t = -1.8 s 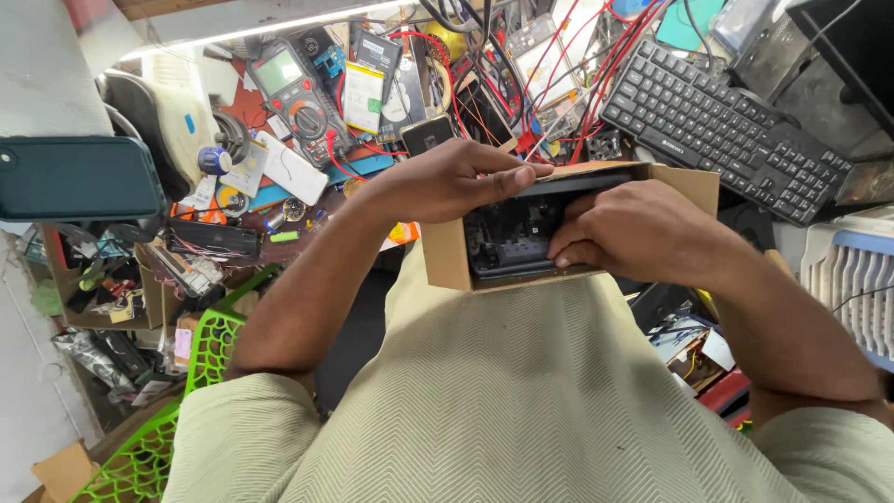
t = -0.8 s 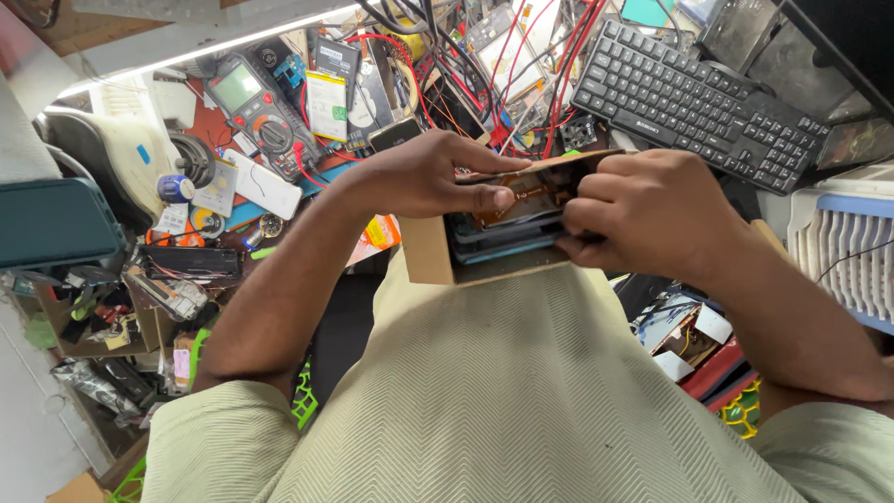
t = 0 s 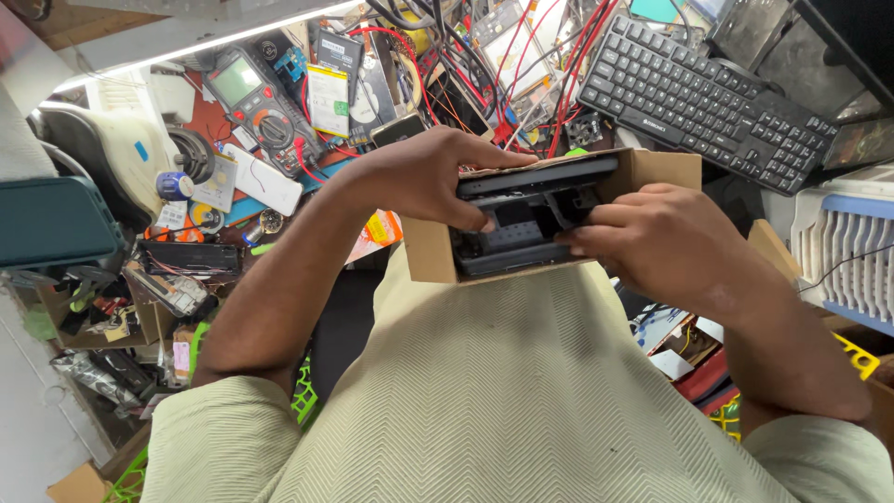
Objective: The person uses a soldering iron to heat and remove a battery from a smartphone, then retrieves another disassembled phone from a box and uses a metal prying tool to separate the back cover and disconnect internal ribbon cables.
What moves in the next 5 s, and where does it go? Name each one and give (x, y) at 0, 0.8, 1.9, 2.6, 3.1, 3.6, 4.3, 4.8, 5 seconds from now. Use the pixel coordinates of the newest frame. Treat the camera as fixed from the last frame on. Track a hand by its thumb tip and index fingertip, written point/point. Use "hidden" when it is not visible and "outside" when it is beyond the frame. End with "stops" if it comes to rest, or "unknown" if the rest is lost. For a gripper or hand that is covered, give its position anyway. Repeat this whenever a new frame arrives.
left hand: (480, 224)/(533, 163) (469, 193)/(524, 160) (476, 199)/(535, 161) (481, 201)/(536, 160) (490, 198)/(532, 163) (484, 236)/(531, 163) (486, 193)/(532, 162) (493, 202)/(526, 167) (493, 205)/(527, 170)
right hand: (591, 256)/(574, 247) (580, 222)/(572, 210) (591, 257)/(559, 248) (578, 232)/(554, 215) (701, 184)/(711, 178) (580, 217)/(577, 208) (592, 214)/(579, 204) (591, 221)/(565, 195) (589, 207)/(582, 195)

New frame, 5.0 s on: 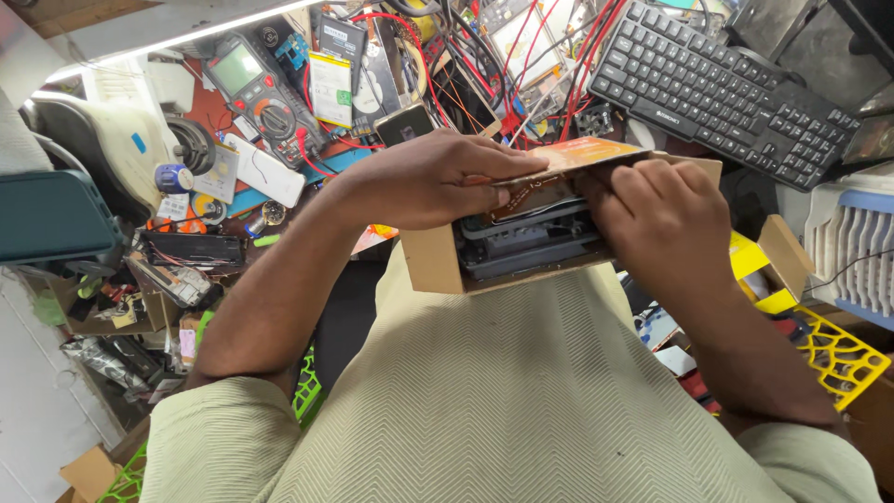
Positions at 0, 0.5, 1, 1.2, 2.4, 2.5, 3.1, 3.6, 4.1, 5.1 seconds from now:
brown cardboard box: (550, 217) (546, 214) (552, 219) (553, 219) (528, 214) (523, 215) (500, 220) (529, 215) (524, 201) (463, 186)
opened phone with orange ribbon cables: (545, 193) (575, 213) (569, 220) (570, 217) (545, 227) (542, 219) (519, 213) (493, 192) (480, 170) (750, 19)
dark blue phone back cover: hidden hidden hidden hidden hidden hidden hidden (542, 230) (531, 231) (470, 202)
left hand: (500, 200)/(536, 164) (501, 175)/(526, 156) (509, 195)/(534, 164) (510, 193)/(533, 165) (509, 196)/(556, 172) (510, 235)/(540, 172) (505, 281)/(530, 147) (492, 270)/(512, 146) (496, 212)/(504, 102) (420, 214)/(455, 116)
right hand: (600, 203)/(593, 191) (621, 246)/(620, 252) (616, 253)/(617, 263) (618, 253)/(624, 268) (596, 259)/(619, 265) (598, 238)/(623, 249) (551, 249)/(565, 244) (607, 251)/(582, 236) (571, 266)/(562, 196) (786, 7)/outside

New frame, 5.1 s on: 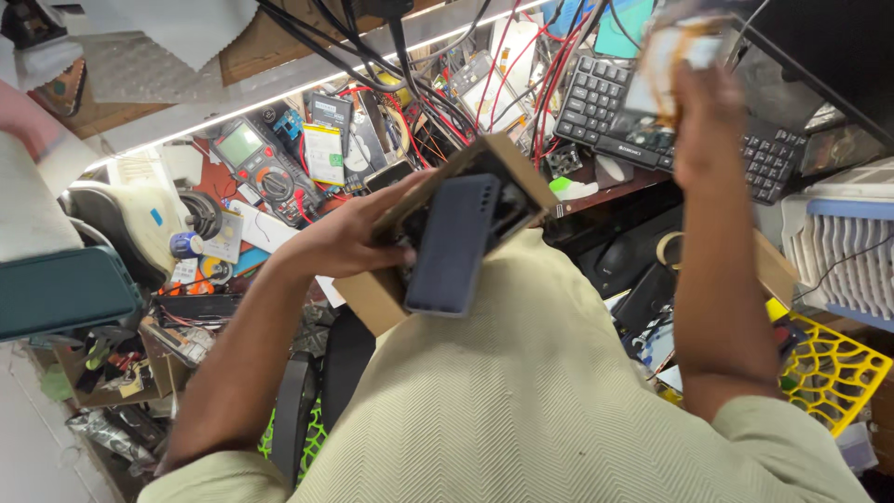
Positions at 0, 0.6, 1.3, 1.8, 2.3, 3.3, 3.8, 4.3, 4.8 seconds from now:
brown cardboard box: (447, 231) (344, 259) (327, 269) (223, 192) (19, 41) hidden hidden hidden hidden
opened phone with orange ribbon cables: (680, 67) (495, 95) (575, 66) (671, 74) (658, 213) (391, 274) (399, 273) (391, 271) (381, 277)
dark blue phone back cover: (454, 245) (323, 256) (322, 285) hidden hidden hidden hidden hidden hidden
grey phone chassis with battery: hidden hidden hidden hidden hidden (305, 288) (190, 247) (219, 212) (229, 217)
left hand: (409, 260)/(432, 171) (276, 280)/(268, 237) (245, 313)/(231, 254) unknown
right hand: (708, 56)/(691, 50) (485, 93)/(509, 69) (558, 48)/(564, 40) (675, 66)/(676, 57) (659, 224)/(663, 225) (393, 272)/(391, 252) (401, 276)/(398, 249) (395, 277)/(392, 251) (396, 300)/(390, 260)

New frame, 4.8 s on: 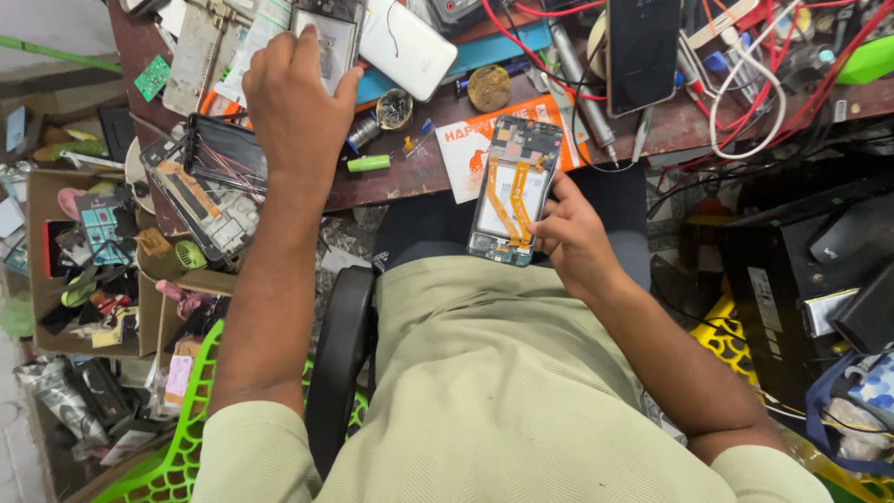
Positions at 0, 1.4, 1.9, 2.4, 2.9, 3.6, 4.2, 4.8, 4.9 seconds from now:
opened phone with orange ribbon cables: (514, 190) (439, 171) (420, 155) (419, 166) (438, 183) (426, 183) (416, 181) (411, 201) (409, 195)
grey phone chassis with battery: (326, 42) (318, 96) stops
flat metal prying tool: hidden (565, 106) (573, 208) (498, 269) (508, 279) (496, 286) (487, 289) (488, 296) (485, 296)
left hand: (359, 74)/(307, 27) (371, 160)/(477, 133) (352, 159)/(450, 120) (363, 201)/(456, 138) (391, 236)/(471, 161) (359, 220)/(461, 155) (345, 200)/(452, 152) (347, 254)/(453, 172) (338, 240)/(449, 169)
right hand: (533, 225)/(529, 169) (562, 118)/(586, 125) (579, 200)/(574, 210) (504, 265)/(497, 270) (508, 273)/(500, 278) (495, 280)/(485, 284) (494, 290)/(481, 288) (494, 295)/(486, 295) (491, 298)/(483, 298)

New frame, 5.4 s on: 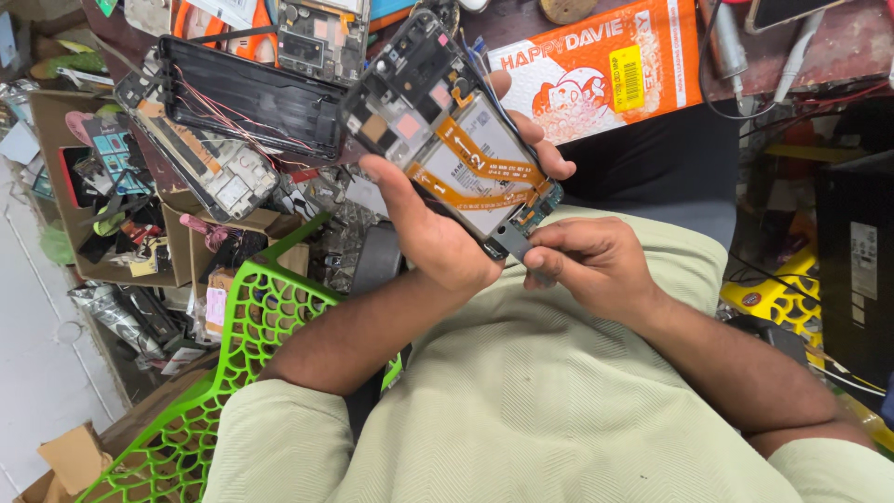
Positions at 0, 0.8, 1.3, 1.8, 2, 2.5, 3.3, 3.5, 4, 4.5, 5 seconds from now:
opened phone with orange ribbon cables: (450, 137) (456, 158) (455, 153) (434, 136) (464, 139) (477, 143) (549, 138) (508, 144) (544, 165) (549, 171) (531, 166)
flat metal prying tool: (525, 256) (540, 258) (528, 257) (570, 265) (647, 215) (704, 213) (768, 202) (725, 257) (735, 232) (617, 220) (613, 239)
left hand: (354, 181)/(499, 107) (370, 230)/(500, 122) (360, 206)/(496, 111) (357, 204)/(469, 87) (366, 181)/(511, 98) (371, 155)/(525, 102) (486, 211)/(541, 113) (423, 132)/(564, 110) (480, 220)/(552, 100) (513, 255)/(561, 112) (473, 253)/(558, 123)
right hand: (533, 257)/(527, 258) (548, 258)/(532, 255) (535, 257)/(528, 260) (583, 267)/(570, 264) (640, 243)/(634, 228) (652, 212)/(703, 195) (707, 195)/(774, 180) (673, 254)/(747, 245) (670, 222)/(708, 218) (523, 243)/(563, 180) (532, 222)/(557, 210)

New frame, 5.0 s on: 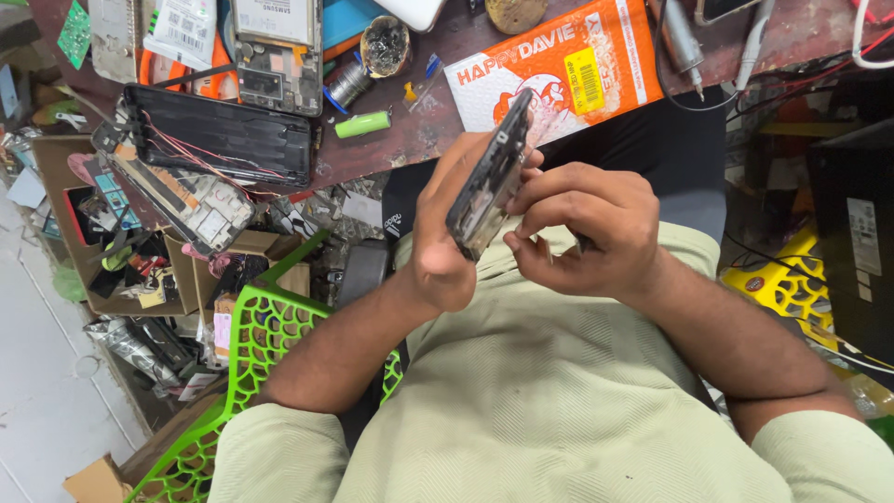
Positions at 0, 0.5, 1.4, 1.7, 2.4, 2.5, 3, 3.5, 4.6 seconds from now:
opened phone with orange ribbon cables: (492, 177) (447, 146) (512, 104) (522, 110) (515, 111) (522, 114) (490, 104) (457, 108) (448, 113)
flat metal prying tool: (583, 243) (642, 229) (756, 203) (694, 200) (607, 251) (596, 251) (563, 238) (540, 228) (535, 227)
left hand: (431, 272)/(516, 132) (450, 181)/(498, 117) (555, 217)/(524, 120) (537, 218)/(518, 129) (564, 220)/(530, 132) (564, 220)/(530, 136) (523, 203)/(499, 120) (428, 150)/(480, 115) (420, 160)/(472, 121)
right hand: (503, 232)/(523, 218) (522, 267)/(527, 258) (710, 159)/(722, 132) (816, 151)/(716, 153) (594, 243)/(605, 229) (583, 242)/(592, 228) (564, 232)/(553, 214) (538, 223)/(532, 206) (534, 217)/(529, 203)

